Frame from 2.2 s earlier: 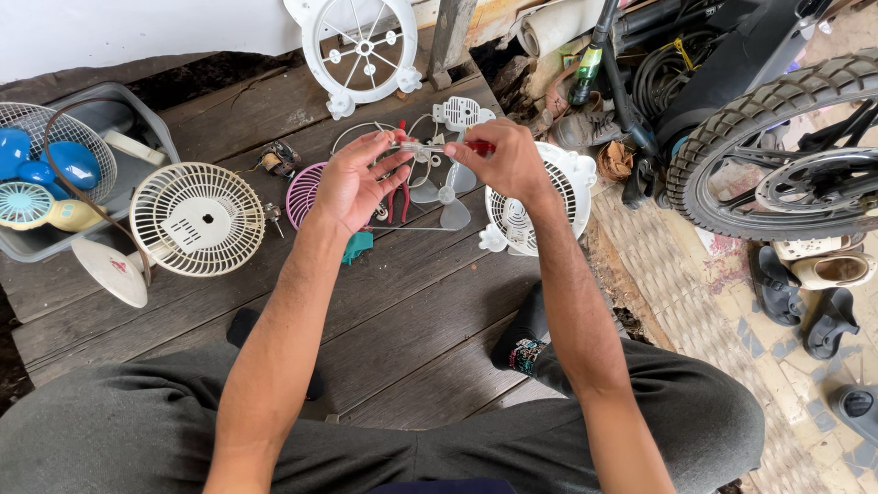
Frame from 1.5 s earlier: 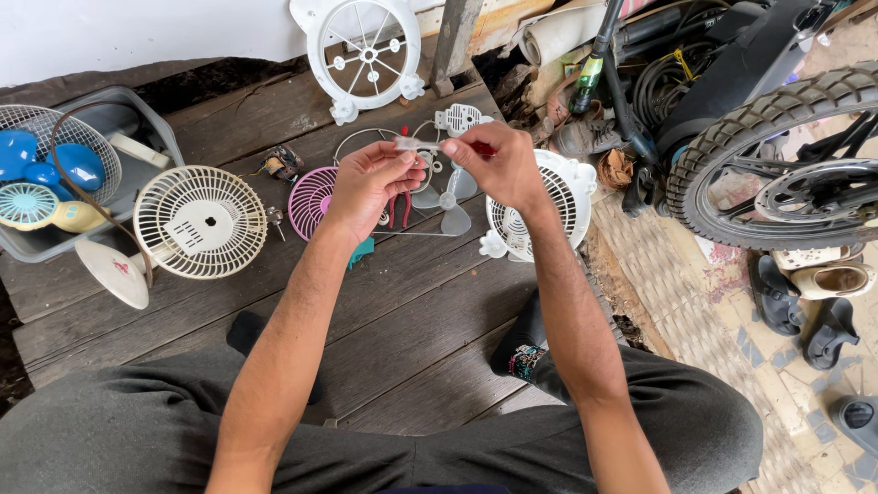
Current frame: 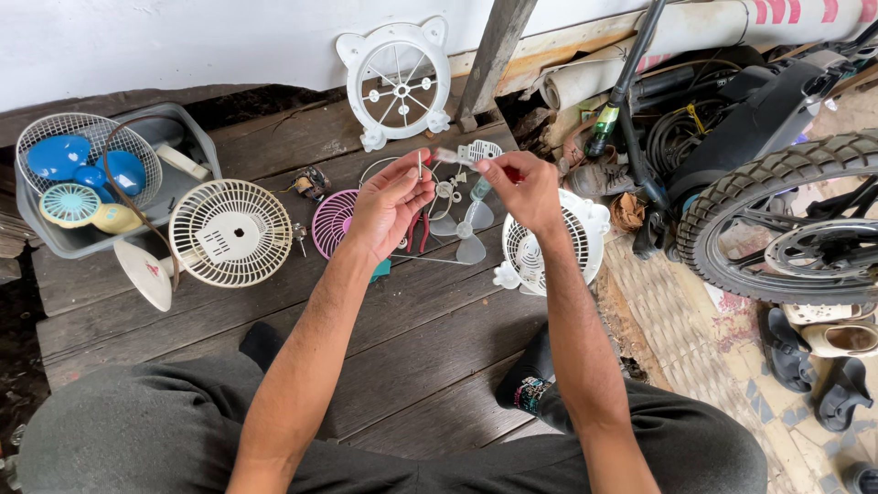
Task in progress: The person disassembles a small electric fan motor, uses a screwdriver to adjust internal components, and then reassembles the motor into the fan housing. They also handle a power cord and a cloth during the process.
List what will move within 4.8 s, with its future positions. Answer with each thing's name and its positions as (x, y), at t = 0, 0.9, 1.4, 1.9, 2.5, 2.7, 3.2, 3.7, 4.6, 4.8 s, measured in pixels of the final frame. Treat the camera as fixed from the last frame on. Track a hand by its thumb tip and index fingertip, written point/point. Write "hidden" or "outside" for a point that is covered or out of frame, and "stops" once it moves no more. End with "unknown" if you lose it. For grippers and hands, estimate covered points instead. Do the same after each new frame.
red toothbrush: (477, 165) (458, 175) (462, 155) (453, 145) (395, 133) (357, 140) (319, 154) (296, 154) (288, 180) (286, 181)
small metal screw: (420, 165) (417, 168) (415, 171) (413, 175) (347, 164) (313, 155) hidden hidden (228, 164) (225, 165)
left hand: (413, 172)/(423, 157) (410, 168)/(417, 158) (409, 172)/(405, 156) (404, 167)/(398, 152) (354, 169)/(356, 162) (323, 166)/(325, 157) (280, 172)/(280, 159) (238, 178)/(240, 158) (228, 187)/(229, 164) (228, 189)/(231, 167)
right hand: (480, 164)/(488, 167) (458, 177)/(473, 175) (470, 161)/(474, 167) (426, 177)/(424, 179) (381, 164)/(370, 178) (371, 144)/(349, 169) (321, 154)/(332, 150) (298, 157)/(308, 153) (285, 182)/(293, 183) (284, 184)/(292, 191)

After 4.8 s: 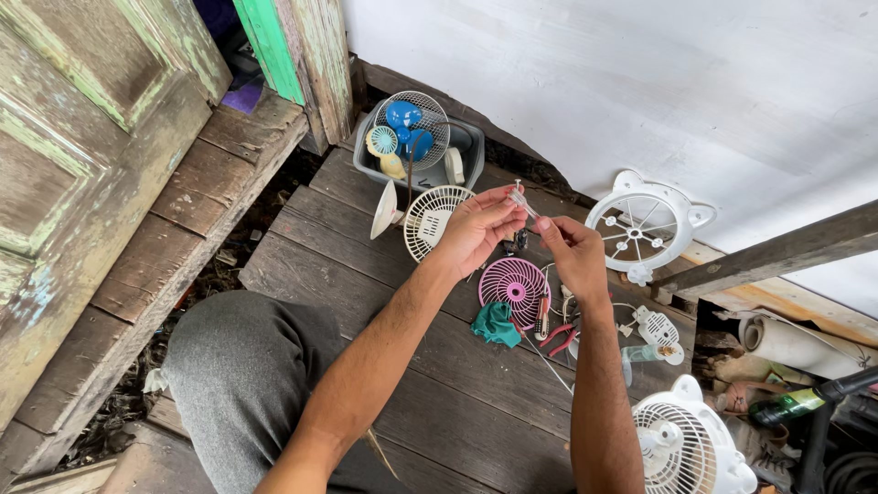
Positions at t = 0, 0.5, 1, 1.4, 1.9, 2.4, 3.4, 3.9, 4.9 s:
red toothbrush: (540, 221) (555, 229) (573, 224) (585, 230) (571, 233) (556, 233) (553, 242) (515, 327) (508, 308)
small metal screw: (519, 187) (520, 197) (522, 206) (526, 213) (529, 217) hidden hidden hidden (499, 254)
left hand: (509, 200)/(518, 190) (512, 209)/(523, 199) (512, 214)/(523, 209) (517, 217)/(527, 212) (520, 222)/(529, 216) (520, 218)/(523, 214) (478, 211)/(480, 210) (469, 234)/(470, 235) (498, 260)/(495, 257)
right hand: (541, 221)/(535, 230) (558, 229)/(553, 236) (577, 225)/(576, 242) (591, 228)/(582, 250) (576, 235)/(580, 254) (562, 233)/(569, 244) (558, 254)/(563, 253) (510, 299)/(516, 295) (514, 277)/(516, 274)

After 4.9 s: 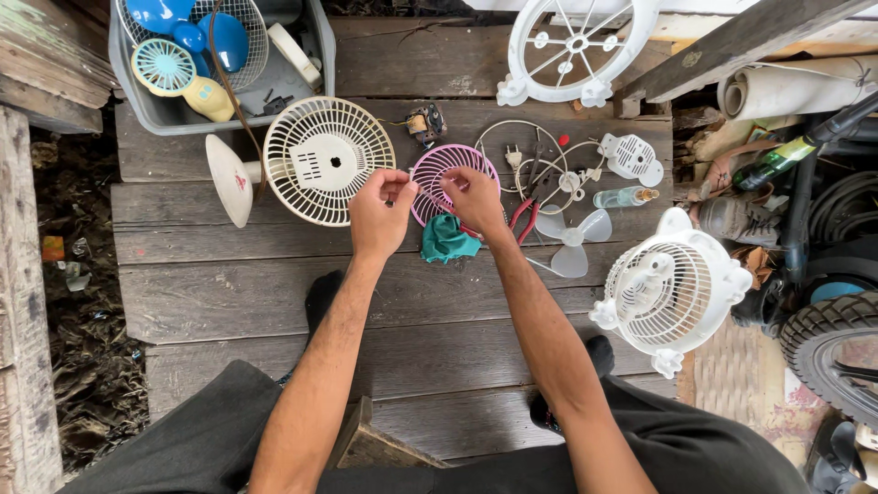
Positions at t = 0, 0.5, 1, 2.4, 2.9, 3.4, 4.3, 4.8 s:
small metal screw: (410, 176) (461, 147) (463, 136) (512, 104) hidden hidden hidden hidden
small fan motor: (425, 123) (425, 123) (432, 122) (482, 91) (537, 111) (559, 152) (584, 177) (574, 167)
left hand: (413, 186)/(407, 181) (458, 158)/(452, 152) (423, 139)/(429, 107) (494, 123)/(465, 73) (545, 155)/(510, 97) (564, 193)/(520, 121) (597, 214)/(548, 140) (593, 203)/(541, 133)
right hand: (443, 181)/(444, 175) (468, 150)/(466, 148) (472, 136)/(471, 137) (523, 104)/(529, 96) (594, 146)/(596, 125) (615, 201)/(615, 173) (636, 226)/(653, 216) (603, 214)/(637, 196)

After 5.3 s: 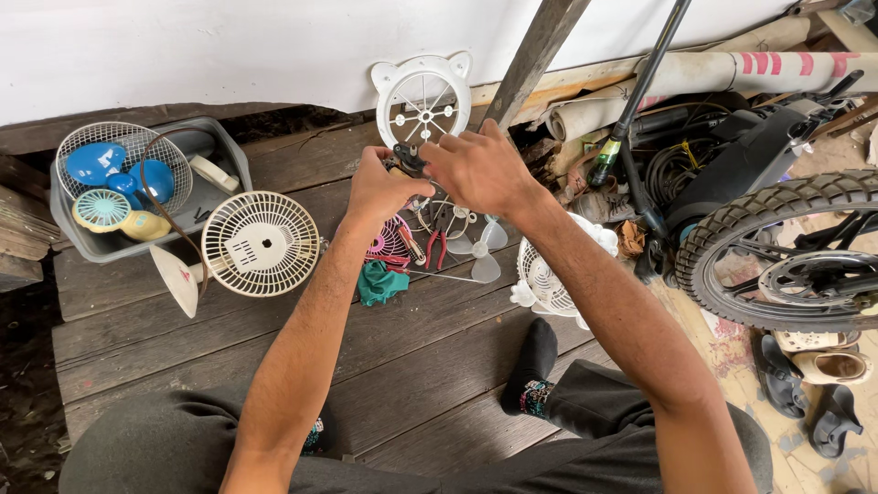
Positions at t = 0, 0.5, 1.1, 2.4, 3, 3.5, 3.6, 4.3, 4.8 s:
small fan motor: (406, 161) (402, 160) (397, 160) (356, 193) (360, 207) (369, 201) (371, 198) (454, 177) (547, 198)
flag-pattern screwdriver: (410, 242) (410, 242) (410, 242) (410, 242) (409, 229) (408, 186) (412, 177) (511, 159) (608, 170)
left hand: (429, 189)/(395, 156) (428, 187)/(396, 156) (419, 193)/(388, 157) (351, 178)/(357, 185) (356, 193)/(357, 201) (364, 186)/(372, 192) (365, 182)/(370, 189) (467, 186)/(440, 164) (541, 186)/(534, 182)
right hand: (426, 171)/(432, 159) (425, 169)/(425, 157) (411, 168)/(428, 166) (406, 214)/(414, 206) (405, 229)/(409, 218) (408, 198)/(404, 181) (412, 189)/(410, 182) (477, 182)/(493, 165) (566, 191)/(580, 169)

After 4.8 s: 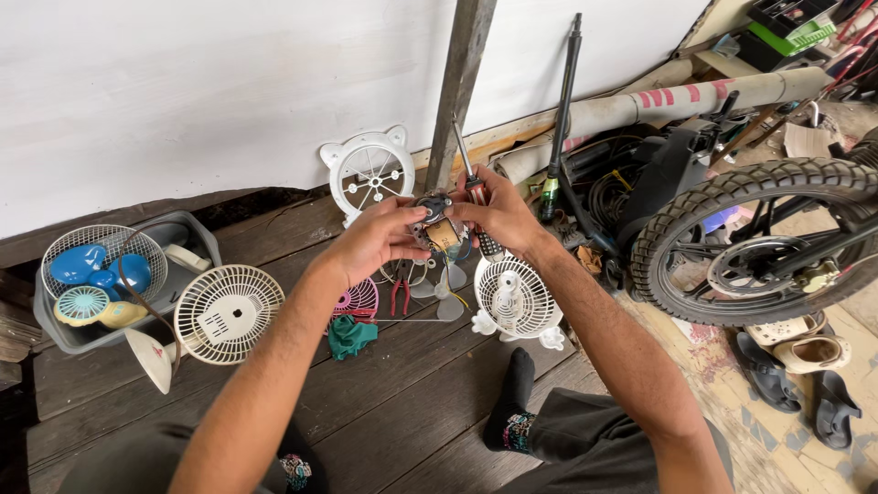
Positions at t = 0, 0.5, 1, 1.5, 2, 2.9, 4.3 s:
small fan motor: (436, 220) (484, 214) (485, 166) (451, 139) (446, 146) (440, 144) (423, 127)
flag-pattern screwdriver: (475, 189) (528, 184) (567, 176) (552, 177) (531, 178) (528, 162) (536, 135)
left hand: (423, 209)/(428, 211) (482, 190)/(490, 202) (485, 155)/(477, 145) (462, 138)/(446, 118) (459, 145)/(443, 123) (457, 142)/(436, 120) (439, 128)/(411, 109)
right hand: (449, 211)/(458, 193) (500, 207)/(509, 190) (556, 203)/(563, 159) (551, 195)/(545, 162) (535, 198)/(525, 166) (534, 177)/(547, 164) (580, 133)/(587, 127)

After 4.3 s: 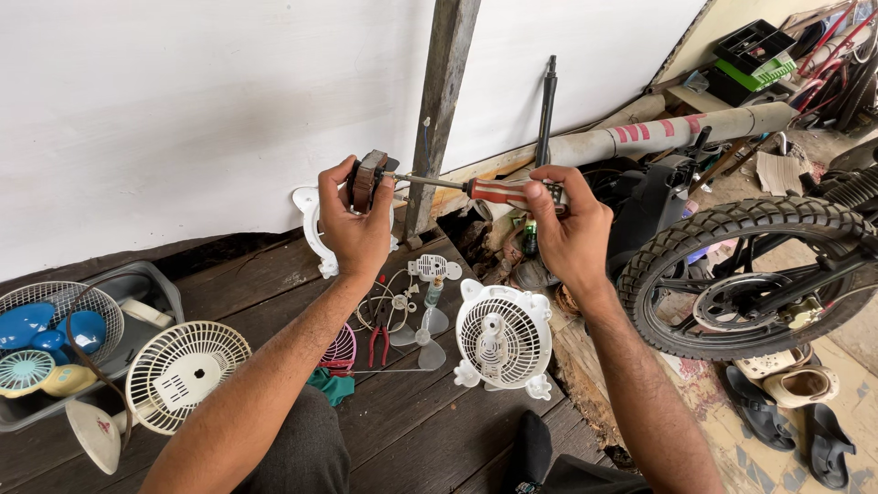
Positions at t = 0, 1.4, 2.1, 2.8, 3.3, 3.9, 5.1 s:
small fan motor: (370, 181) (387, 204) (420, 217) (446, 218) (447, 204) (434, 194) (406, 186)
flag-pattern screwdriver: (486, 189) (478, 199) (505, 203) (531, 207) (538, 200) (532, 198) (505, 197)
left hand: (387, 183)/(356, 164) (405, 202)/(380, 192) (432, 214)/(411, 204) (443, 206)/(435, 203) (451, 206)/(439, 191) (443, 198)/(424, 181) (418, 187)/(392, 170)
right hand: (532, 185)/(539, 177) (508, 200)/(526, 176) (524, 212)/(538, 180) (557, 233)/(565, 200) (575, 231)/(598, 184) (576, 188)/(585, 182) (541, 220)/(544, 182)

